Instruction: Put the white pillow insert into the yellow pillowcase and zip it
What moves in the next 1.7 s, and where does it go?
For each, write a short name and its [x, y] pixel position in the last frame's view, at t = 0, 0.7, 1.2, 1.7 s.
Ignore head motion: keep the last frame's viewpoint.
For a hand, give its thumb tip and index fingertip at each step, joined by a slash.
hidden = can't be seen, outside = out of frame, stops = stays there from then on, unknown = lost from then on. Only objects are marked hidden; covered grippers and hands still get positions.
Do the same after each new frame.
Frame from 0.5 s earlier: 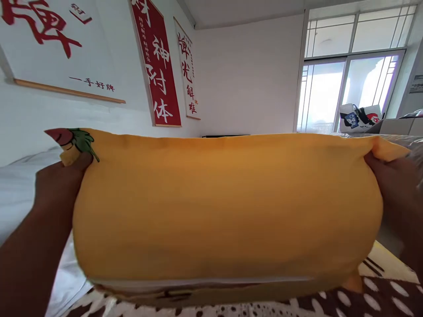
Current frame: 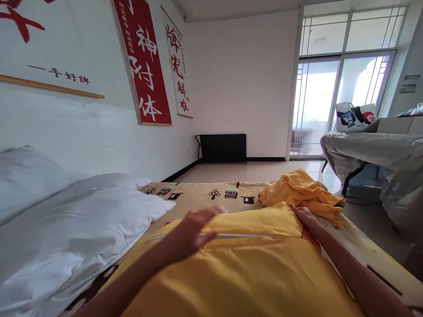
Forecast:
yellow pillowcase: [235, 264] [234, 255] [233, 238] [239, 232]
white pillow insert: [228, 236] [189, 246] [201, 253] [208, 250]
left hand: [213, 234]/[220, 215] [268, 238]/[281, 235] [279, 252]/[283, 249] [277, 259]/[276, 267]
right hand: [287, 208]/[291, 216] [291, 220]/[291, 223] [290, 213]/[290, 214] [297, 207]/[296, 215]

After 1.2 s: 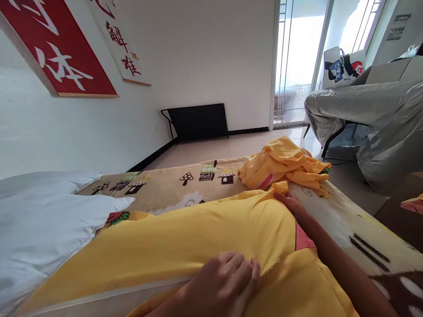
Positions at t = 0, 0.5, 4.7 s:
yellow pillowcase: [192, 251] [200, 242] outside
white pillow insert: [126, 302] [134, 297] outside
left hand: [253, 282]/[261, 268] [251, 284]/[250, 294] outside
right hand: [272, 194]/[272, 194] [279, 188]/[279, 196] [223, 263]/[226, 262]

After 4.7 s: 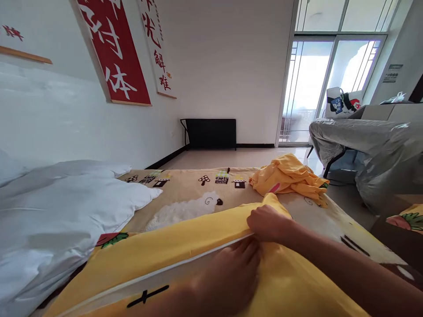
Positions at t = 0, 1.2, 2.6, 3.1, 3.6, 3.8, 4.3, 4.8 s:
yellow pillowcase: [195, 260] [204, 230] [221, 226] [221, 227] [223, 224] [228, 222] [221, 227] [223, 226]
white pillow insert: [159, 277] [174, 259] hidden hidden hidden [192, 250] [175, 260] [179, 259]
left hand: [264, 280]/[265, 258] [286, 228]/[288, 236] unknown
right hand: [251, 226]/[251, 227] [279, 206]/[272, 201] [281, 206]/[274, 198] [285, 208]/[276, 201] [283, 206]/[276, 200] [284, 205]/[276, 199] [284, 209]/[277, 203] [281, 210]/[272, 202]

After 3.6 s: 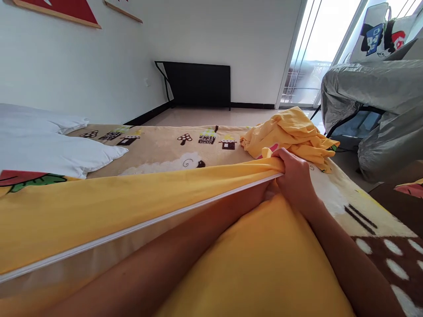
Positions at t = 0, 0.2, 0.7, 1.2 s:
white pillow insert: hidden [90, 260] [69, 270] [50, 281]

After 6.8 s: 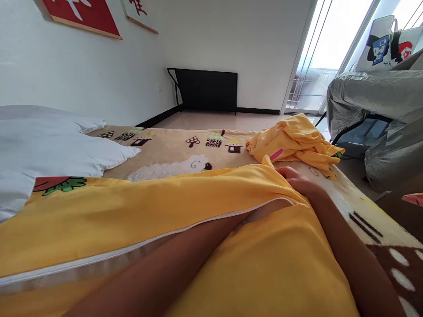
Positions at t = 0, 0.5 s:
yellow pillowcase: [185, 211] [178, 225]
right hand: [270, 185]/[264, 181] [279, 163]/[281, 161]

